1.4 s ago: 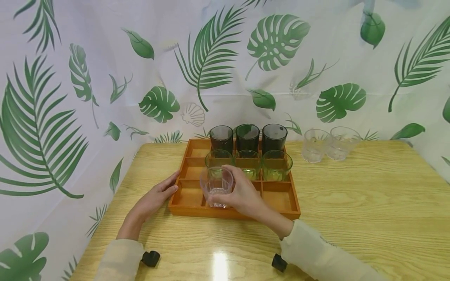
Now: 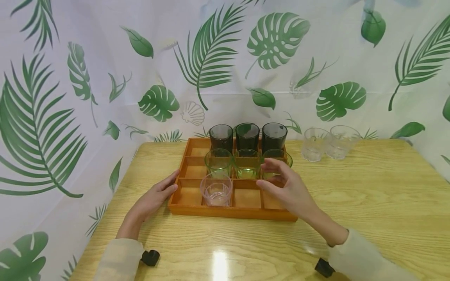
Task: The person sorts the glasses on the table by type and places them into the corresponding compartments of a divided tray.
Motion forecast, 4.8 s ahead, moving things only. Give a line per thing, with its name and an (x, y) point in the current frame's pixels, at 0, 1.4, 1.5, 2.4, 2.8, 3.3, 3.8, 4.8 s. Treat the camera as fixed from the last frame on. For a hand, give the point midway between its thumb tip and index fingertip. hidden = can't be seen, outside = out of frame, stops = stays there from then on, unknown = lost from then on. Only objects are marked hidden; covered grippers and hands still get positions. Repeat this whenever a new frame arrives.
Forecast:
clear pink glass: (341, 142) (341, 142) (341, 142) (341, 142) (341, 142) (341, 142) (341, 142) (350, 147)
right hand: (265, 168) (348, 166) (352, 165) (353, 153) (352, 145) (350, 138) (345, 135) (351, 138)

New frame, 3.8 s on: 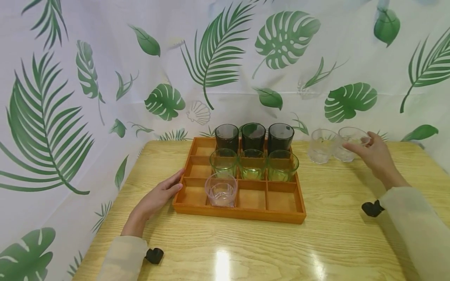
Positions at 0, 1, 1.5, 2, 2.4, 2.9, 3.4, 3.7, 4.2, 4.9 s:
clear pink glass: (349, 144) (359, 150) (362, 155) (363, 164) (365, 174) (365, 183) (353, 185) (343, 185) (324, 185) (293, 185)
right hand: (353, 137) (359, 140) (361, 147) (363, 155) (363, 164) (362, 172) (352, 175) (342, 175) (324, 174) (296, 175)

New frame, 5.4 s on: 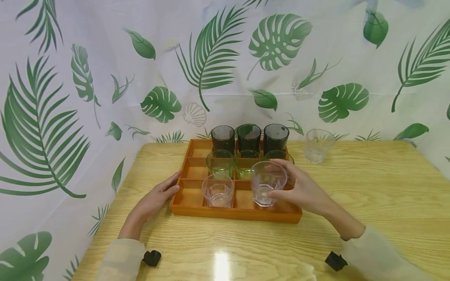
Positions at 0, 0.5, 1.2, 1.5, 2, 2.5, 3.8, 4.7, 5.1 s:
clear pink glass: (268, 183) (252, 184) (251, 189) stops
right hand: (271, 175) (258, 175) (257, 182) (256, 186) (264, 179) (290, 174) (331, 169) (329, 149) (324, 142)

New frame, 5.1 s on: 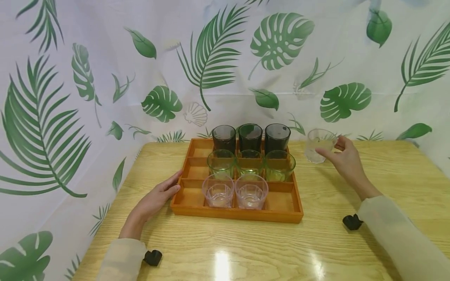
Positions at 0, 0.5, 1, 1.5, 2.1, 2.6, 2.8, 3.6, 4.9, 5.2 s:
clear pink glass: (319, 145) (319, 146) (320, 146) (324, 149) (333, 157) (339, 169) (343, 174) (340, 182) (288, 185) (288, 186)
right hand: (326, 142) (322, 137) (321, 137) (325, 140) (332, 147) (337, 157) (340, 162) (337, 172) (288, 175) (288, 176)

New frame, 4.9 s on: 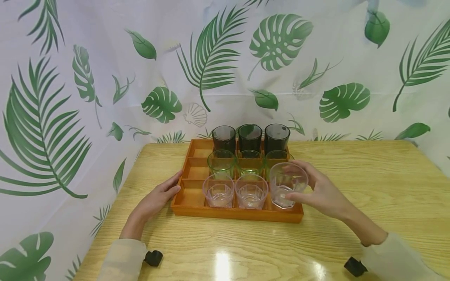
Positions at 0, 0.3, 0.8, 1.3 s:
right hand: (288, 175) (287, 176) (288, 180) (286, 186)

